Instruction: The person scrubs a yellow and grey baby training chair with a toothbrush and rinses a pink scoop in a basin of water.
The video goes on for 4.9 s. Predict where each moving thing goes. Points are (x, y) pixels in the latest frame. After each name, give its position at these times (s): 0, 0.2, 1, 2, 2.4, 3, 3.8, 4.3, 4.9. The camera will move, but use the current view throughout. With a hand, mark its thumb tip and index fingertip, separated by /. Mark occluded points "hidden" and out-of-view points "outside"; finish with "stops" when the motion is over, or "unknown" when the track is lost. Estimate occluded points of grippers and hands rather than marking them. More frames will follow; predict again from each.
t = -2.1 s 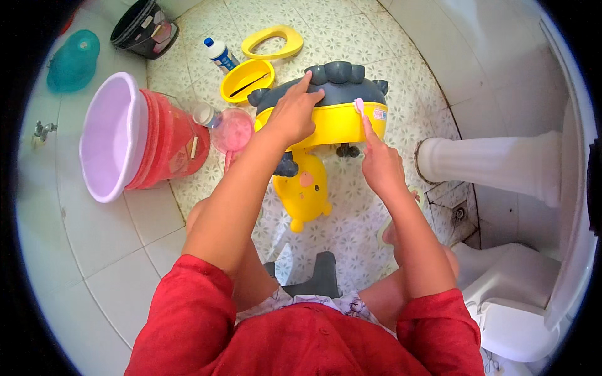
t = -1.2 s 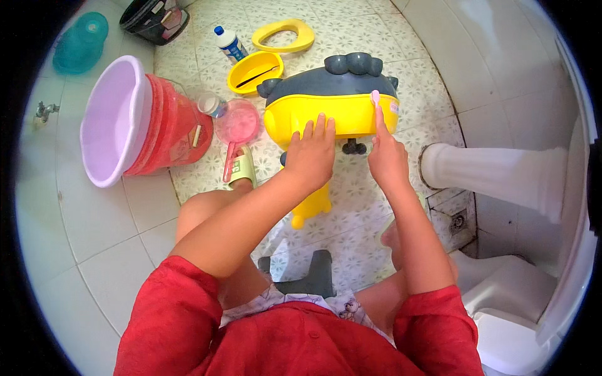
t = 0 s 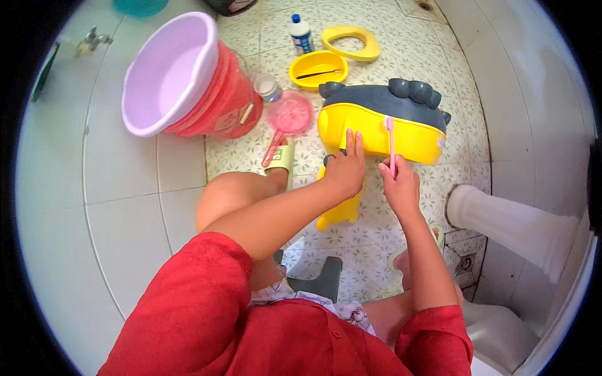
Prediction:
pink toothbrush: (391, 143) (376, 134) (397, 149) (366, 162) (377, 157) (385, 153) (408, 148) (410, 144) (420, 144)
translucent pink water scoop: (290, 115) (290, 115) (292, 117) (342, 125) (335, 125) (338, 120) (354, 111) (349, 108) (361, 106)
yellow and grey baby training chair: (381, 127) (370, 125) (395, 125) stops
left hand: (350, 177)/(352, 133) (334, 175)/(330, 132) (295, 145)/(288, 144) (340, 176)/(331, 176) (356, 196)/(339, 177) (332, 160)/(339, 165) (381, 156)/(384, 138) (375, 143)/(371, 130) (389, 133)/(386, 113)
right hand: (382, 166)/(387, 165) (367, 157)/(372, 155) (383, 142)/(377, 155) (348, 157)/(337, 174) (354, 153)/(343, 166) (364, 150)/(351, 158) (388, 141)/(368, 148) (388, 140)/(366, 150) (400, 137)/(376, 143)

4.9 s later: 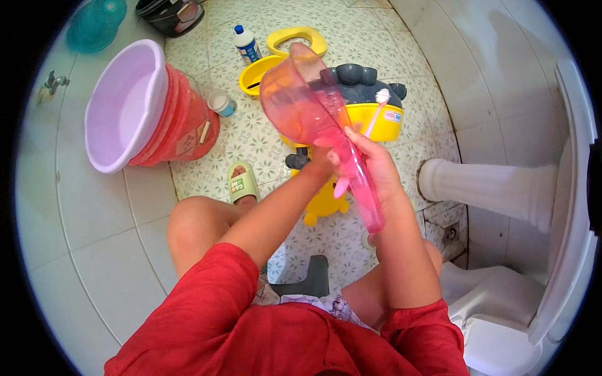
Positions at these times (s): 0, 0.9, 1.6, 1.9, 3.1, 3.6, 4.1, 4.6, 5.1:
pink toothbrush: (370, 127) (351, 131) (407, 131) (400, 131) (344, 145) (283, 158) (98, 103) (82, 81) hidden
translucent pink water scoop: (304, 102) (282, 111) (374, 77) (359, 75) (295, 98) (238, 102) (79, 100) stops
yellow and grey baby training chair: (353, 113) (353, 113) (341, 120) (348, 119) (159, 149) stops
left hand: (342, 123)/(337, 104) (310, 136)/(305, 129) (336, 134)/(331, 103) (342, 125)/(338, 113) (313, 155)/(315, 148) (267, 164)/(275, 157) (92, 122)/(102, 119) (89, 120)/(99, 114) (83, 123)/(94, 117)
right hand: (348, 125)/(326, 135) (332, 130)/(304, 139) (393, 115)/(361, 106) (387, 116)/(357, 109) (317, 146)/(309, 163) (260, 157)/(255, 169) (91, 114)/(105, 126) (82, 92)/(99, 78) (61, 57)/(74, 45)

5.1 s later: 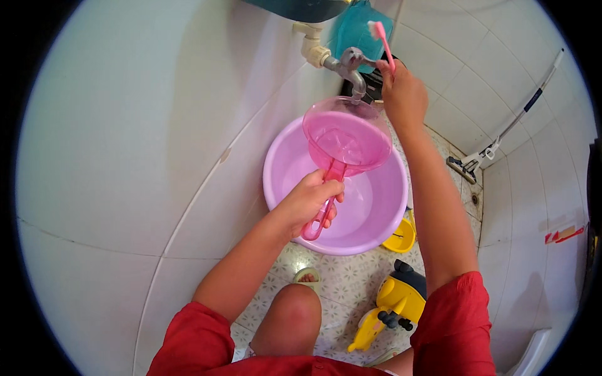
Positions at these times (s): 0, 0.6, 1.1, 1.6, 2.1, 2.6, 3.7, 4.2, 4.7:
pink toothbrush: (388, 55) (376, 126) (374, 131) (354, 161) (371, 173) (360, 175) (361, 177) stops
translucent pink water scoop: (347, 137) (357, 137) (352, 146) (348, 154) (345, 148) (341, 154) stops
left hand: (343, 182)/(342, 180) (352, 167)/(353, 173) (334, 183)/(337, 172) (309, 184)/(315, 179) (325, 168)/(316, 168) (321, 175)/(313, 172) (316, 173)/(307, 171) (314, 171)/(307, 170) (321, 175)/(310, 168)
right hand: (378, 59)/(389, 72) (361, 131)/(366, 135) (368, 104)/(367, 110) (342, 145)/(346, 146) (359, 146)/(357, 149) (349, 152)/(345, 154) (357, 162)/(352, 162) (358, 160)/(354, 160) (361, 160)/(355, 159)

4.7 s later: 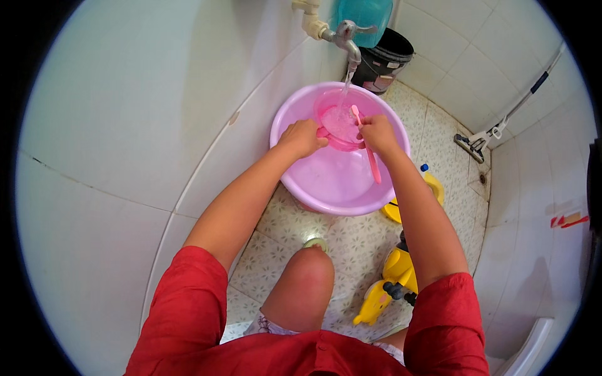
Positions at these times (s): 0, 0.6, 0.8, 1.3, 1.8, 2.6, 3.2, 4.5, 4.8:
pink toothbrush: (367, 146) (370, 140) (371, 136) (369, 129) (387, 62) (391, 118) (389, 190) (361, 258) (354, 253)
translucent pink water scoop: (343, 120) (342, 120) (343, 117) (341, 108) (348, 107) (356, 119) (374, 162) (370, 243) (367, 238)
left hand: (324, 143)/(314, 137) (321, 139)/(313, 137) (321, 137)/(313, 134) (319, 127)/(310, 126) (322, 129)/(312, 125) (326, 138)/(316, 137) (336, 173)/(322, 170) (339, 252)/(335, 247) (337, 239)/(339, 232)
right hand: (362, 128)/(357, 128) (359, 115)/(358, 123) (358, 107)/(358, 118) (355, 102)/(354, 115) (378, 51)/(383, 32) (387, 92)/(384, 89) (392, 167)/(385, 168) (362, 257)/(360, 256) (357, 251)/(357, 250)

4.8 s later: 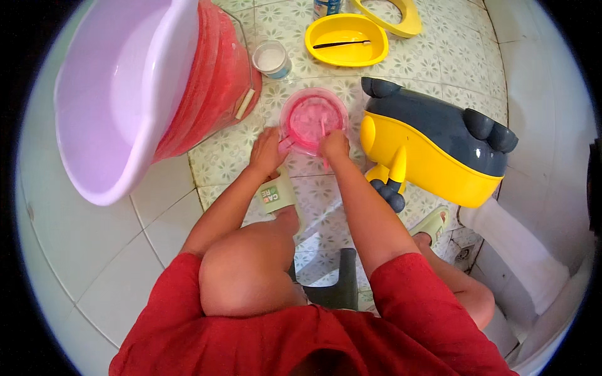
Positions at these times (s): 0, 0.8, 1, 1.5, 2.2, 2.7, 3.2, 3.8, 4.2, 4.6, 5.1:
pink toothbrush: (324, 141) (329, 134) (332, 136) hidden hidden hidden (334, 150) (368, 162) (338, 170) (355, 153) (333, 178)
left hand: (284, 139)/(280, 127) (321, 124)/(320, 120) (323, 119)/(323, 115) (413, 141)/(417, 128) (391, 124)/(388, 117) (374, 130)/(371, 122) (369, 119)/(368, 114) (348, 102)/(354, 96) (327, 108)/(328, 103) (342, 113)/(341, 107) (335, 115)/(335, 110)
right hand: (326, 136)/(327, 134) (330, 128)/(335, 128) (331, 130)/(337, 131) (318, 133)/(322, 126) (315, 140)/(327, 124) (316, 137)/(326, 121) (330, 151)/(335, 144) (357, 172)/(363, 164) (335, 189)/(339, 180) (343, 167)/(351, 154) (325, 183)/(329, 177)

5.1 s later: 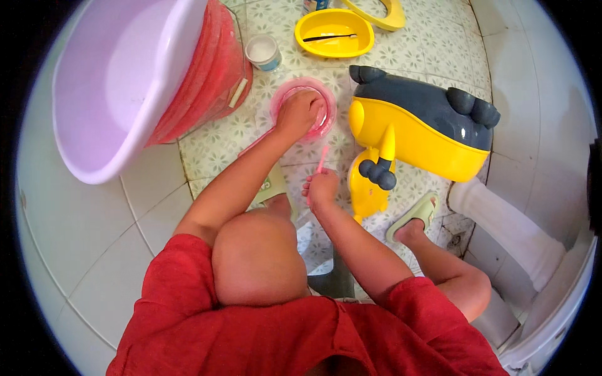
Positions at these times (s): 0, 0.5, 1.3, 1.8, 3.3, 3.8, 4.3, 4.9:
pink toothbrush: (321, 164) (320, 116) (323, 162) hidden (435, 159) (475, 166) (457, 151) (462, 156)
yellow and grey baby training chair: (419, 129) (419, 129) (419, 129) (419, 129) (440, 133) stops
left hand: (321, 103)/(320, 98) (279, 98)/(284, 90) (279, 98)/(281, 94) (328, 128)/(330, 118) (417, 156)/(426, 136) (427, 150)/(448, 111) (422, 159)/(454, 122) (416, 169)/(436, 123)
right hand: (314, 170)/(317, 165) (308, 121)/(309, 121) (321, 157)/(315, 156) (325, 122)/(329, 118) (430, 181)/(435, 157) (468, 188)/(474, 167) (448, 186)/(461, 159) (454, 189)/(465, 162)

